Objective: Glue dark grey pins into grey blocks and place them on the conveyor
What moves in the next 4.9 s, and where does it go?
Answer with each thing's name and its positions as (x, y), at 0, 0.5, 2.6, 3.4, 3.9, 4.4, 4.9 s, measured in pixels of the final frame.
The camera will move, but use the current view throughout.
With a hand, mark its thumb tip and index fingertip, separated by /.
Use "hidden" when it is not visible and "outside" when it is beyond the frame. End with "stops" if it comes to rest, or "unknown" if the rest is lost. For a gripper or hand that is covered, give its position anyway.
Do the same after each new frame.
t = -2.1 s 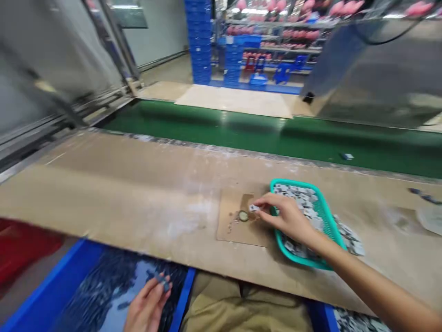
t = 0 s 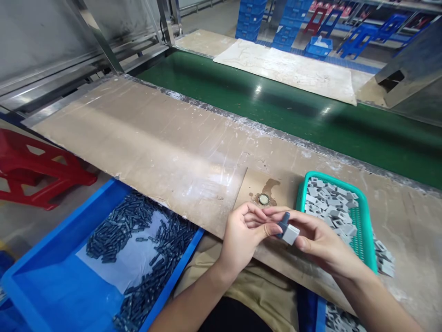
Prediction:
light grey block: (291, 235) (335, 249) hidden (409, 152) stops
dark grey pin: (284, 223) (329, 234) hidden (401, 150) stops
light grey block: hidden hidden hidden (345, 215) (361, 216) (364, 229) (277, 191)
dark grey pin: hidden hidden hidden hidden hidden (160, 238) (220, 222)
left hand: (287, 227)/(267, 221) (245, 209)/(234, 213) (193, 196)/(222, 183) (153, 223)/(155, 219) (167, 252)/(166, 247) (165, 242)/(161, 238) (221, 220)/(223, 217)
right hand: (295, 239)/(275, 220) (343, 257)/(315, 227) (330, 232)/(319, 214) (350, 220)/(337, 209) (359, 216)/(347, 206) (344, 225)/(323, 199) (279, 194)/(273, 190)

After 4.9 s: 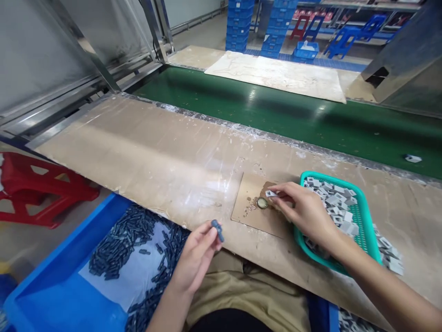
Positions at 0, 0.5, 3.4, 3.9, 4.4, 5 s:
light grey block: (271, 195) (259, 201) (372, 154) stops
dark grey pin: (218, 231) (236, 225) hidden hidden hidden hidden
light grey block: hidden hidden hidden (321, 192) (269, 197) (258, 203)
dark grey pin: hidden hidden hidden (165, 259) (197, 250) (224, 247)
left hand: (218, 228)/(221, 225) (230, 221)/(237, 220) unknown
right hand: (275, 198)/(269, 194) (268, 203)/(262, 200) (336, 184)/(336, 186) (322, 185)/(310, 184) (270, 198)/(267, 190) (265, 204)/(260, 199)

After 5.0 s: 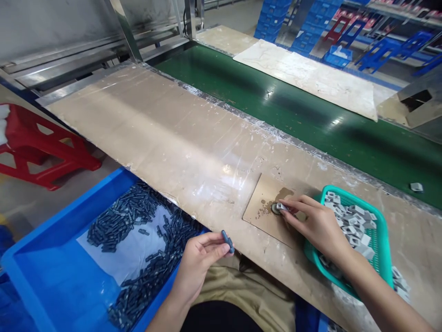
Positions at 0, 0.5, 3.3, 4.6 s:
light grey block: (280, 207) (299, 238) outside outside
dark grey pin: (228, 243) (275, 230) outside outside
light grey block: hidden hidden (363, 209) (283, 207)
left hand: (231, 244)/(229, 238) (284, 237)/(277, 224) (155, 235)/(153, 228) (237, 244)/(233, 218)
right hand: (284, 209)/(277, 203) (294, 240)/(289, 227) (369, 218)/(358, 219) (291, 207)/(278, 201)

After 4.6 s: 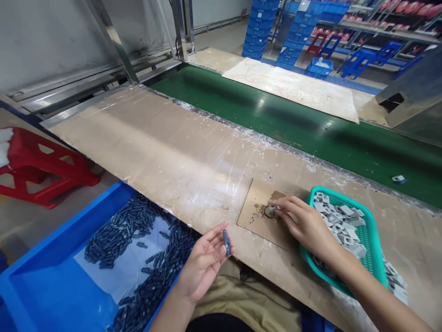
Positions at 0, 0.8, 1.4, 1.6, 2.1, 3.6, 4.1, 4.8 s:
light grey block: (274, 209) (276, 225) (276, 243) (280, 242) (275, 244) (380, 164) stops
dark grey pin: (227, 242) (252, 234) (268, 238) (273, 239) (271, 236) hidden hidden hidden
light grey block: hidden hidden hidden hidden hidden hidden (348, 206) (322, 207)
left hand: (229, 248)/(226, 224) (257, 238)/(253, 228) (276, 240)/(271, 238) (281, 240)/(277, 239) (275, 237)/(272, 229) unknown
right hand: (280, 210)/(268, 205) (280, 226)/(279, 223) (278, 250)/(276, 244) (282, 244)/(277, 239) (283, 255)/(261, 224) (357, 160)/(365, 160) (346, 207)/(343, 207) (326, 205)/(316, 203)

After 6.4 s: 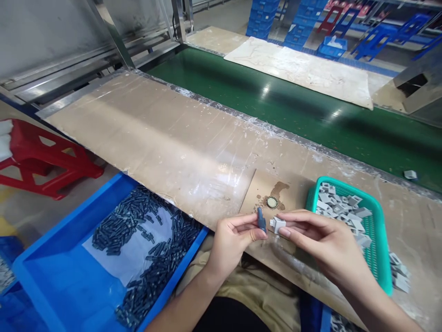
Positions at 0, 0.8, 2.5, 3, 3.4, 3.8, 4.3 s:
light grey block: (278, 225) (287, 230) (420, 154) stops
dark grey pin: (262, 220) (281, 213) (430, 151) stops
light grey block: hidden hidden (354, 189) (276, 201) (284, 197) (292, 206) (292, 219)
dark grey pin: hidden hidden hidden (168, 235) (170, 230) (202, 227) (257, 208)
left hand: (272, 232)/(264, 215) (285, 229)/(271, 220) unknown
right hand: (279, 229)/(276, 218) (293, 236)/(275, 218) (350, 194)/(348, 192) (279, 202)/(272, 198) (282, 199)/(280, 197) (295, 205)/(289, 200) (293, 222)/(288, 213)

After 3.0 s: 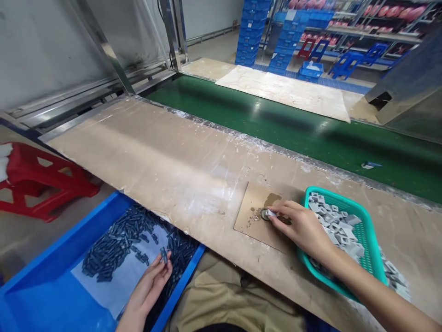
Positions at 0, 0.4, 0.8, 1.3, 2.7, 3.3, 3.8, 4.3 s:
light grey block: (269, 214) (275, 210) (282, 218) (281, 232) (271, 235) (271, 236) (269, 239) (276, 247)
dark grey pin: (164, 255) (166, 250) (197, 244) (249, 222) (262, 219) (263, 228) (263, 232) (271, 236)
left hand: (166, 264)/(166, 252) (169, 250)/(170, 241) (200, 245)/(193, 241) (248, 226)/(246, 216) (255, 245)/(256, 219) (260, 236)/(256, 214) (263, 239)/(263, 226) (267, 239)/(266, 236)
right hand: (272, 215)/(265, 211) (274, 212)/(272, 210) (284, 217)/(279, 213) (280, 234)/(278, 225) (269, 235)/(268, 232) (270, 243)/(270, 233) (268, 248)/(267, 236) (279, 249)/(260, 227)

